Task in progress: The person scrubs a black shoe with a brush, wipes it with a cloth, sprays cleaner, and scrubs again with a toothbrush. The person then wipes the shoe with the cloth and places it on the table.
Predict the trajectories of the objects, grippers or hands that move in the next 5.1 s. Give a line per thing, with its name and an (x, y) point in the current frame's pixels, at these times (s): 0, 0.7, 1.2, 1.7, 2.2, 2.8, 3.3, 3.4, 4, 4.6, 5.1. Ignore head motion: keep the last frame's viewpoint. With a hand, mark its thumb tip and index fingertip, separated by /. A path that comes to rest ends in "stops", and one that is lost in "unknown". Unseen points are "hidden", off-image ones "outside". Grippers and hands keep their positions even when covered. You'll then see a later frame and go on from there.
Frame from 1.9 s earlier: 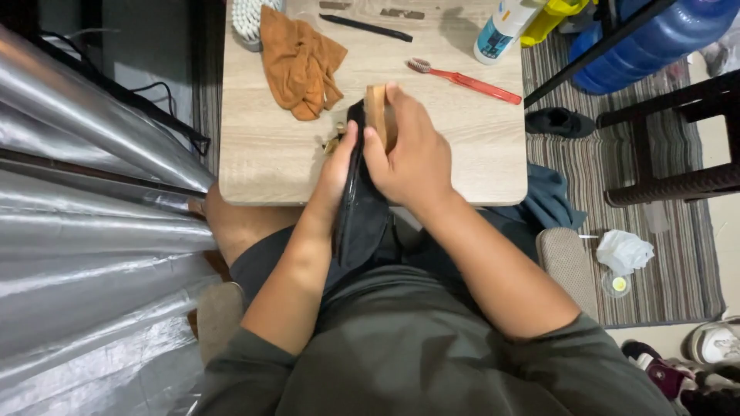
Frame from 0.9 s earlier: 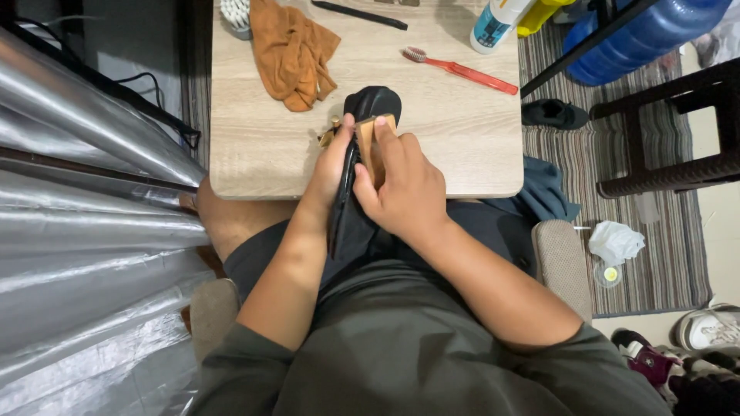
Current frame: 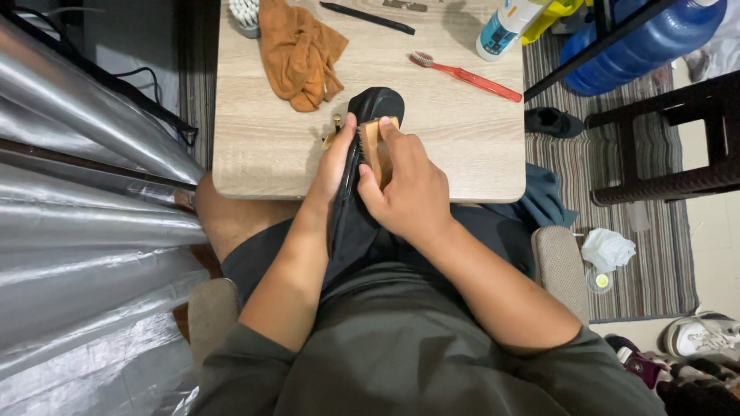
wooden scrub brush: (373, 150) (375, 161) (386, 88) (384, 98) (374, 154) (373, 151) (379, 114) (374, 145) (380, 137) (381, 106) (372, 121)
left hand: (352, 113)/(383, 122) (352, 115)/(387, 131) (344, 113)/(377, 127) (356, 118)/(381, 130) (351, 111)/(386, 129) (346, 120)/(374, 134) (359, 104)/(394, 115) (349, 118)/(380, 125) (355, 102)/(392, 118) (354, 120)/(389, 117) (349, 118)/(372, 119)
right hand: (358, 169)/(381, 122) (363, 181)/(381, 139) (371, 104)/(397, 57) (374, 114)/(395, 68) (361, 172)/(381, 126) (360, 174)/(383, 129) (362, 130)/(387, 82) (359, 164)/(382, 120) (364, 150)/(390, 109) (374, 124)/(393, 79) (360, 138)/(381, 93)

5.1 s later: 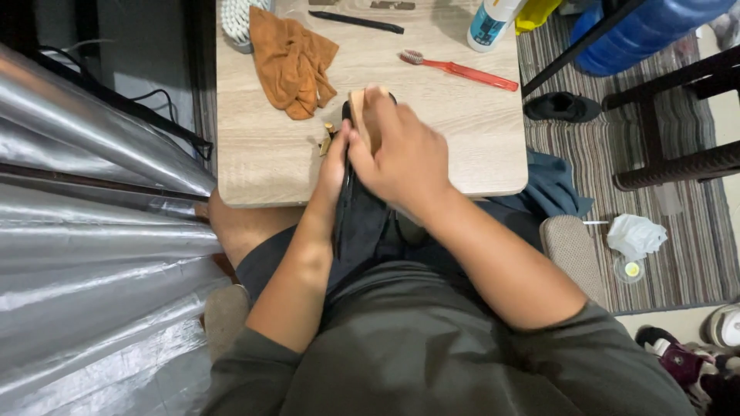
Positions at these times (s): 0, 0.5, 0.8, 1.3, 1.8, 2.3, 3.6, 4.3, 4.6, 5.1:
wooden scrub brush: (362, 119) (370, 162) (365, 122) (365, 155) (367, 104) (365, 134) (367, 152) (364, 149) (362, 87) (360, 109)
left hand: (344, 118)/(367, 118) (353, 120)/(380, 130) (352, 109)/(370, 114) (346, 128)/(372, 132) (348, 120)/(381, 117) (347, 108)/(376, 116) (348, 122)/(382, 126) (344, 114)/(380, 121) (340, 117)/(374, 118) (347, 113)/(369, 117)
right hand: (351, 136)/(369, 90) (361, 181)/(377, 138) (351, 140)/(371, 94) (356, 175)/(372, 130) (359, 120)/(377, 74) (351, 150)/(368, 104) (352, 170)/(370, 124) (350, 167)/(366, 120) (354, 105)/(369, 62) (345, 125)/(366, 81)

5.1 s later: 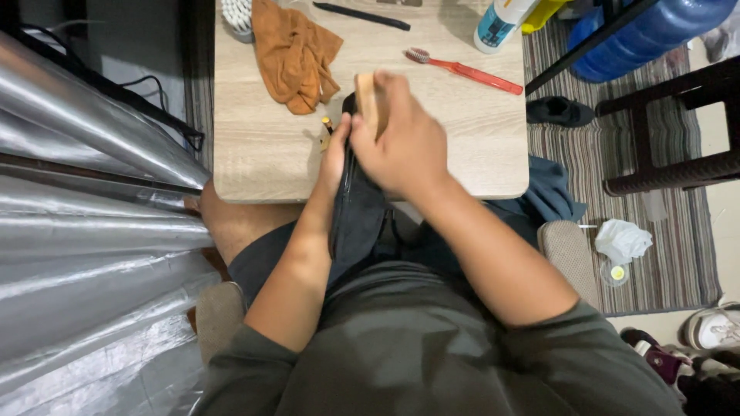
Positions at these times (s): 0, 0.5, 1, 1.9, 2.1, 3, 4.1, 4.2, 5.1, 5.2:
black strap shoe: (357, 180) (353, 174) (357, 178) (361, 182) (364, 180) (356, 178) (360, 187) (357, 187) (362, 170) (363, 165)
wooden scrub brush: (369, 104) (374, 155) (383, 109) (377, 117) (384, 103) (374, 145) (378, 147) (375, 155) (405, 134) (405, 134)
left hand: (352, 107)/(374, 112) (356, 109)/(384, 125) (348, 116)/(388, 116) (365, 107)/(375, 124) (364, 106)/(373, 127) (369, 106)/(388, 127) (366, 120)/(375, 137) (370, 114)/(377, 129) (332, 112)/(381, 115) (333, 115)/(380, 119)
right hand: (352, 120)/(376, 75) (360, 170)/(383, 126) (371, 125)/(394, 86) (366, 128)/(396, 86) (371, 116)/(400, 74) (362, 160)/(388, 114) (365, 159)/(387, 114) (363, 169)/(387, 122) (454, 120)/(454, 110) (447, 119)/(453, 106)

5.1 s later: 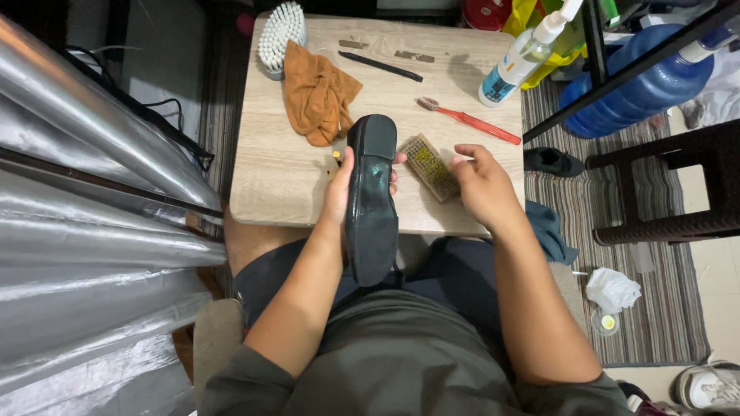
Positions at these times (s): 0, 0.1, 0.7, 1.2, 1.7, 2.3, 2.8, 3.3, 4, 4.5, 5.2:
black strap shoe: (372, 199) (373, 194) (377, 215) (383, 218) (365, 228) (372, 204) (355, 186) (379, 207) (317, 198) (337, 220) (332, 243)
orange cloth: (318, 95) (318, 95) (305, 85) (353, 162) (377, 153) (431, 221) (351, 252) (378, 182) (451, 180) (389, 170) (411, 152)
left hand: (349, 144)/(393, 151) (350, 147)/(392, 154) (356, 153)/(360, 144) (357, 163)/(373, 165) (346, 155)/(366, 159) (352, 145)/(396, 147) (331, 137)/(361, 145) (361, 161)/(371, 161) (261, 152)/(315, 107) (301, 165)/(356, 156) (298, 181)/(359, 177)
right hand: (459, 160)/(459, 151) (453, 158)/(459, 147) (318, 139)/(291, 113) (362, 157)/(348, 127) (359, 202)/(344, 174) (480, 207)/(468, 185) (361, 261)/(350, 225) (388, 177)/(378, 152) (484, 160)/(486, 125) (401, 132)/(395, 127) (421, 111)/(404, 119)

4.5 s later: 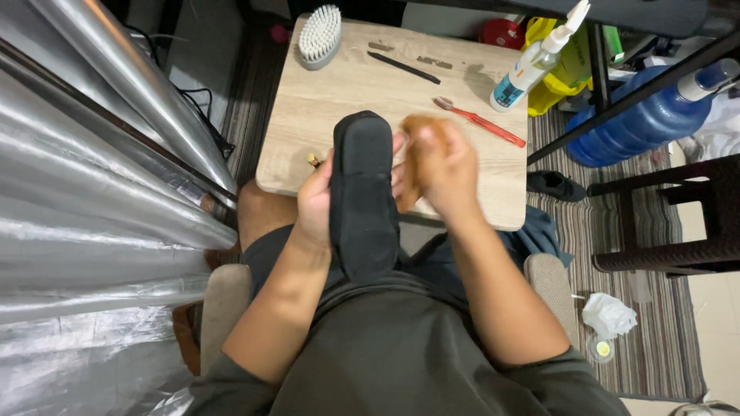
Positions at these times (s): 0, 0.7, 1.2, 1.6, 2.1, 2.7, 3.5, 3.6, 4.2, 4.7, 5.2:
black strap shoe: (364, 196) (358, 216) (361, 196) (365, 162) (378, 208) (382, 195) (373, 155) (371, 174) (374, 213) (380, 195) (387, 218)
orange cloth: (416, 156) (436, 145) (452, 134) (357, 192) (383, 158) (450, 152) (370, 196) (369, 216) (382, 177) (436, 163) (394, 178)
left hand: (337, 143)/(389, 138) (334, 156)/(390, 156) (318, 133)/(375, 128) (331, 139)/(384, 138) (348, 144)/(388, 139) (360, 136)/(402, 125) (339, 150)/(370, 164) (359, 130)/(396, 149) (355, 140)/(382, 146) (349, 134)/(390, 123) (360, 144)/(385, 136)
right hand: (430, 123)/(425, 119) (448, 110)/(432, 116) (445, 152)/(485, 105) (374, 222)/(362, 193) (401, 189)/(391, 155) (456, 184)/(462, 140) (375, 225)/(364, 200) (378, 247)/(366, 225) (392, 196)/(380, 166) (441, 183)/(432, 161) (405, 193)/(389, 172)

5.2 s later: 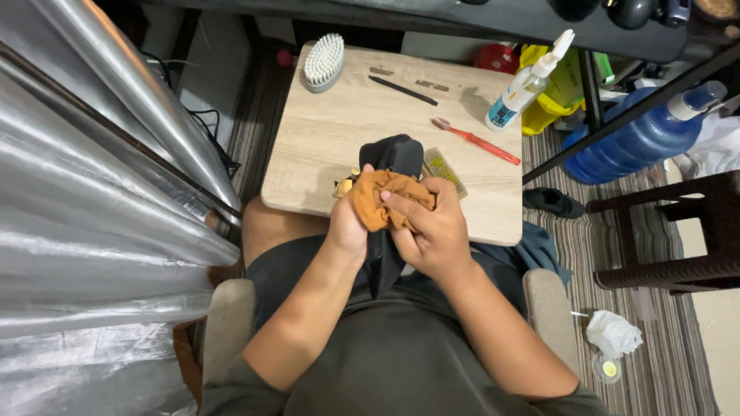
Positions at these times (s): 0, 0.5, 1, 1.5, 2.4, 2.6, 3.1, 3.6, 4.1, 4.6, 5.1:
black strap shoe: (383, 237) (360, 193) (333, 172) (349, 163) (336, 177) stops
orange cloth: (388, 199) (448, 176) (428, 189) (433, 172) (416, 224) (423, 229) (447, 224) (424, 256) (423, 280) (458, 237) (444, 269)
left hand: (356, 167)/(381, 160) (334, 141)/(365, 144) (380, 168)/(361, 127) (364, 183)/(345, 162) (428, 202)/(438, 189) (430, 229)/(433, 190) (364, 184)/(408, 182) (409, 239)/(413, 223) (444, 276)/(435, 273) (381, 228)/(434, 231) (385, 253)/(394, 256)
right hand: (399, 213)/(384, 192) (455, 193)/(457, 170) (442, 196)/(442, 170) (450, 196)/(454, 164) (437, 227)/(433, 181) (452, 214)/(452, 210) (522, 178)/(522, 169) (457, 237)/(459, 201) (434, 299)/(430, 258) (483, 225)/(483, 205) (488, 239)/(491, 252)

